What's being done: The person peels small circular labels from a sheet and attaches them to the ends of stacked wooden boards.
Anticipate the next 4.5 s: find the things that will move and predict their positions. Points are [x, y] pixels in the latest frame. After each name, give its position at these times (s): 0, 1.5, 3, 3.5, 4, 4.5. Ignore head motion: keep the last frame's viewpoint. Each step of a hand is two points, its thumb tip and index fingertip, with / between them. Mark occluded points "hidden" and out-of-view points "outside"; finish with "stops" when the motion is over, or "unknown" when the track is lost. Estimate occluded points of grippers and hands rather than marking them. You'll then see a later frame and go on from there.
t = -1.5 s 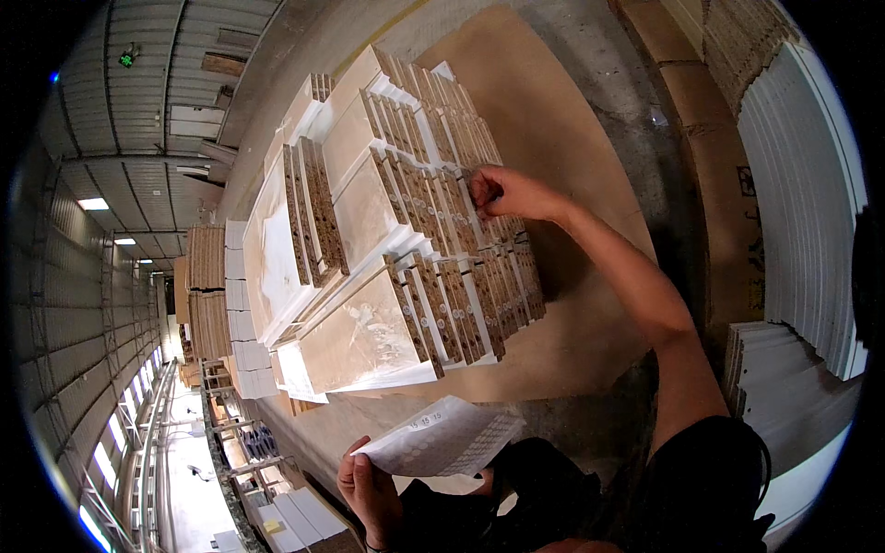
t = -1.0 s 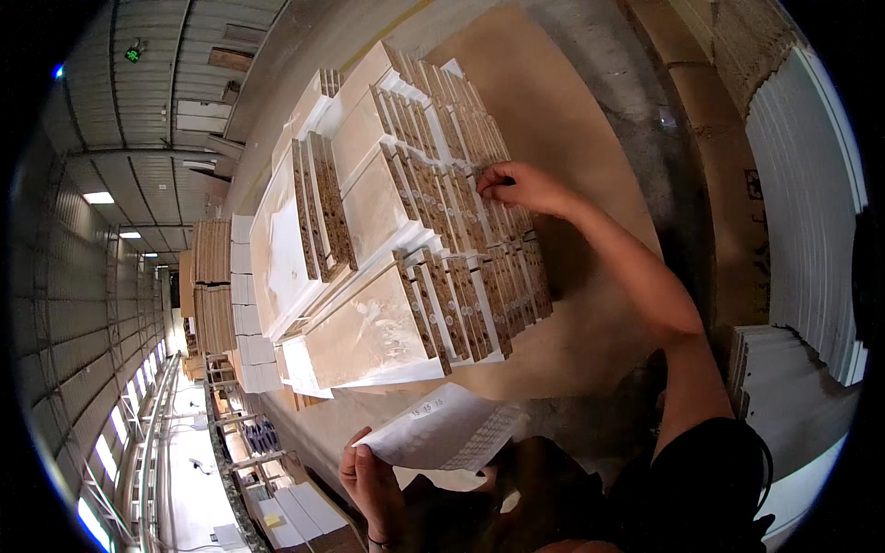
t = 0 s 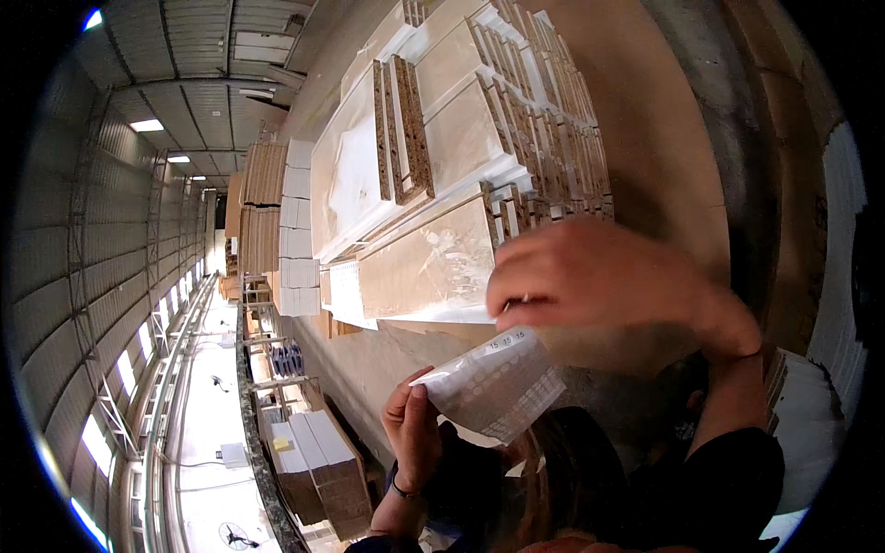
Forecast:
white sheet of round number labels: [491, 384] [480, 403] stops
left hand: [414, 388]/[430, 371] [397, 409]/[412, 389] [396, 379]/[416, 361] stops
right hand: [515, 318]/[525, 305] [479, 349]/[468, 340] [580, 164]/[574, 165] [583, 165]/[581, 157] [577, 164]/[580, 153] [587, 166]/[585, 151]

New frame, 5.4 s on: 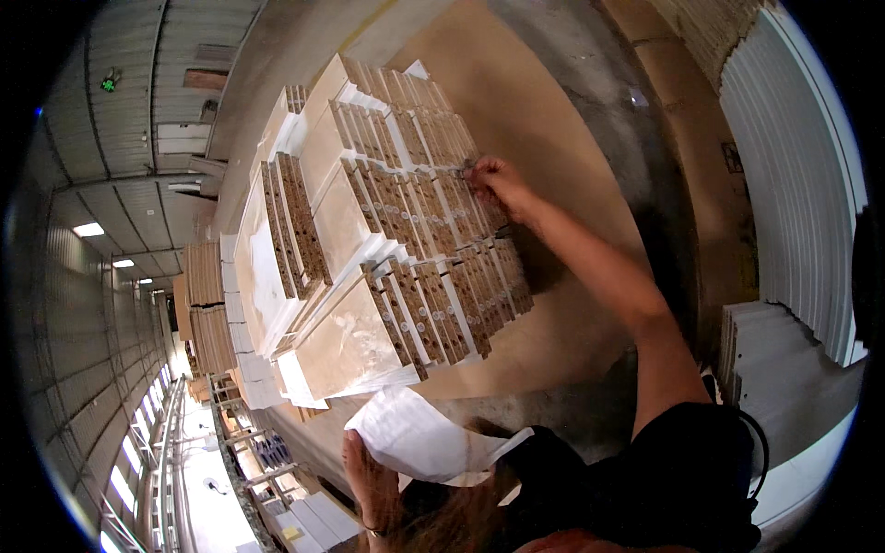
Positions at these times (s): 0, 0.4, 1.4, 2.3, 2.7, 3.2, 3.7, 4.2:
white sheet of round number labels: [422, 440] [381, 451] [327, 412] [347, 428] [357, 448] [365, 459] [414, 475] [400, 466]
left hand: [348, 431]/[369, 413] [302, 467]/[310, 450] [363, 461]/[371, 450] [358, 454]/[305, 436] [365, 459]/[329, 449] [363, 457]/[322, 449] [374, 464]/[364, 460] [362, 463]/[364, 457]
right hand: [465, 177]/[473, 174] [368, 389]/[334, 359] [364, 421]/[373, 398] [372, 424]/[356, 423] [378, 446]/[347, 432] [382, 453]/[371, 440] [384, 456]/[373, 437] [386, 451]/[377, 432]

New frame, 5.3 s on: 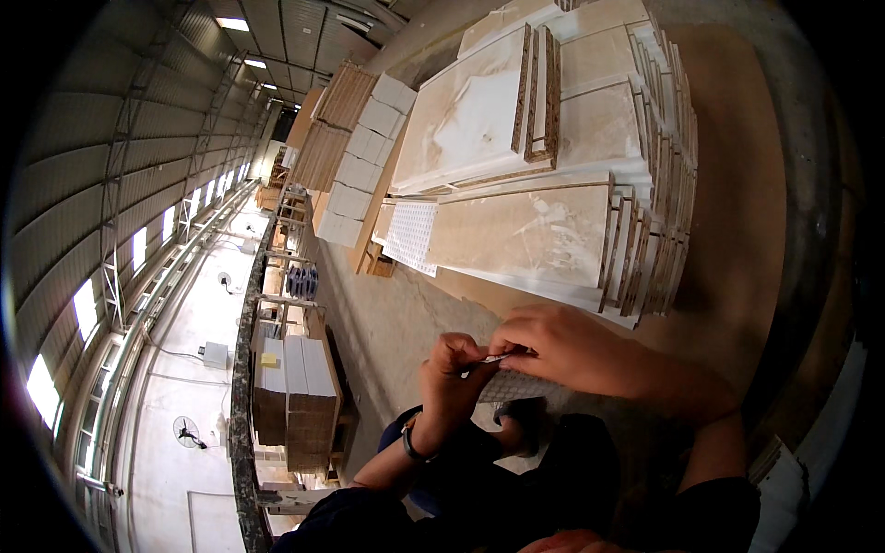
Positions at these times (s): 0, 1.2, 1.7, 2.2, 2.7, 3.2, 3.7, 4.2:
white sheet of round number labels: [505, 382] [515, 391] [515, 391] [509, 379] [514, 380] [516, 398] [508, 397] [506, 402]
left hand: [497, 362]/[474, 348] [481, 358]/[479, 349] [484, 360]/[485, 355] [479, 351]/[475, 348] [481, 347]/[479, 351] [478, 349]/[471, 359] [483, 359]/[474, 364] [464, 351]/[463, 358]
right hand: [508, 366]/[505, 350] [504, 361]/[506, 343] [508, 364]/[512, 348] [506, 363]/[513, 342] [502, 351]/[498, 326] [495, 359]/[483, 341] [498, 359]/[493, 341] [505, 351]/[495, 338]

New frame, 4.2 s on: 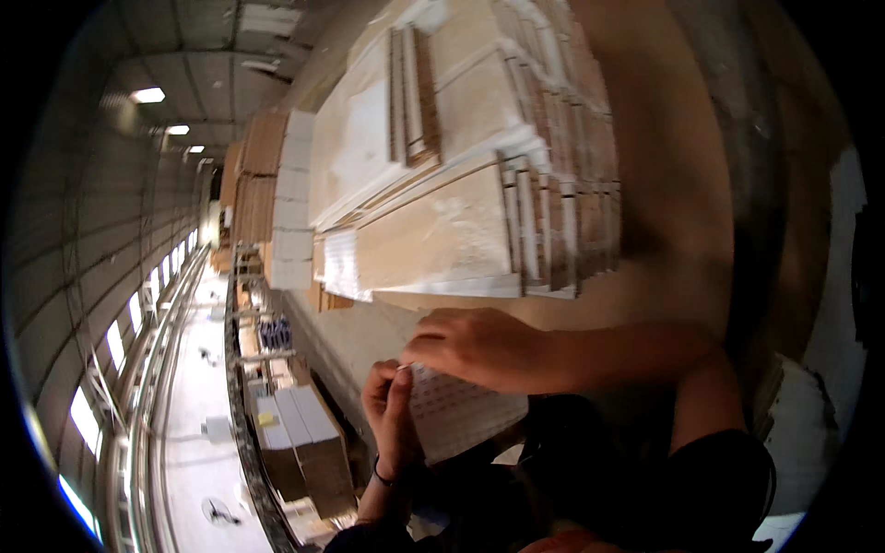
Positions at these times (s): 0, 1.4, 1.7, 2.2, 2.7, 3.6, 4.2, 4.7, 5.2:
white sheet of round number labels: [460, 412] [483, 365] [481, 369] [483, 370] [490, 371] [495, 368] [490, 374] [490, 378] [483, 369]
left hand: [405, 373]/[407, 380] [418, 345]/[419, 355] [417, 347]/[418, 357] [417, 348]/[421, 361] [425, 351]/[426, 358] [430, 350]/[430, 358] [421, 360]/[421, 362] [425, 363]/[424, 368] [403, 368]/[405, 376]
right hand: [443, 363]/[428, 354] [595, 160]/[591, 161] [592, 160]/[589, 160] [598, 152]/[596, 140] [592, 145]/[598, 136] [592, 133]/[595, 128] [594, 157]/[585, 140] [596, 149]/[597, 142] [535, 109]/[538, 104]

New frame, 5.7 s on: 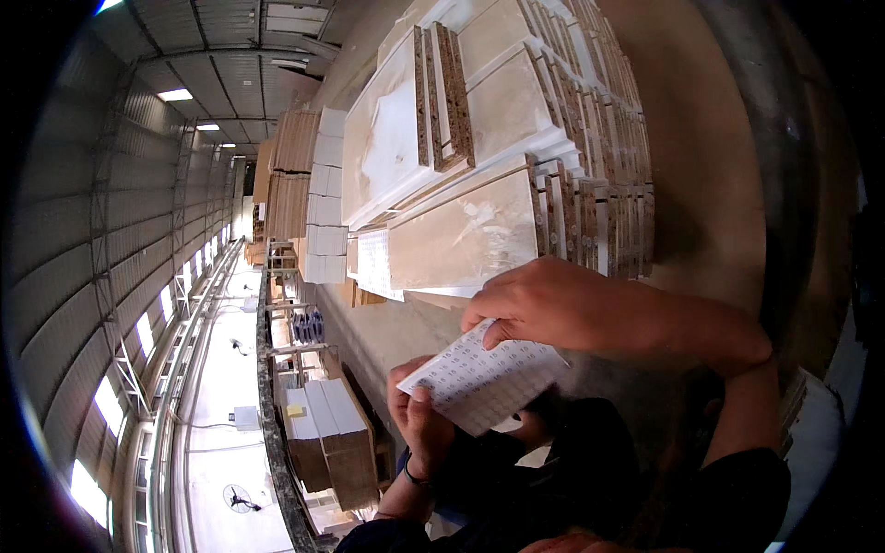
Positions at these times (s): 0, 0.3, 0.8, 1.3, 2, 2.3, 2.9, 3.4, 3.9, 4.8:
white sheet of round number labels: [484, 377] [483, 390] [479, 408] [483, 407] [480, 375] [476, 369] [476, 373] stops
left hand: [421, 388]/[425, 369] [442, 382]/[453, 358] [435, 380]/[439, 365] [428, 371]/[436, 358] [424, 365]/[451, 347] [423, 357]/[447, 341] [428, 362]/[438, 345] [427, 363]/[456, 343] [431, 364]/[458, 347] [424, 363]/[449, 348]
right hand: [490, 345]/[484, 325] [490, 351]/[472, 335] [472, 356]/[471, 355] [472, 351]/[471, 345] [553, 179]/[534, 172] [642, 136]/[637, 144] [634, 154]/[636, 152] [634, 156]/[637, 149] [637, 143]/[641, 133] [641, 157]/[635, 139]

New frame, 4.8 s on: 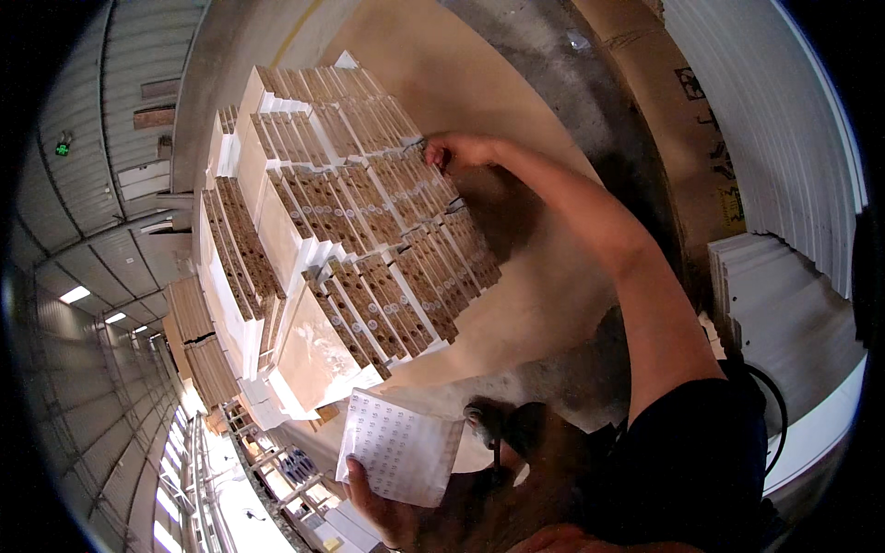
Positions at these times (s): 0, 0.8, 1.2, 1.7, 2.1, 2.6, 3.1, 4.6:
white sheet of round number labels: [400, 448] [406, 445] [407, 445] [404, 453] [404, 456] [414, 458] [412, 451] [355, 457]
left hand: [344, 463]/[363, 440] [352, 462]/[369, 439] [355, 462]/[367, 444] [370, 469]/[379, 453] [365, 470]/[374, 451] [360, 476]/[375, 455] [356, 463]/[369, 446] [344, 456]/[345, 452]
right hand: [446, 177]/[431, 166] [440, 171]/[441, 166] [418, 150]/[418, 146] [378, 410]/[366, 400] [373, 400]/[367, 397] [332, 223]/[331, 215] [464, 173]/[456, 168] [360, 94]/[361, 84]

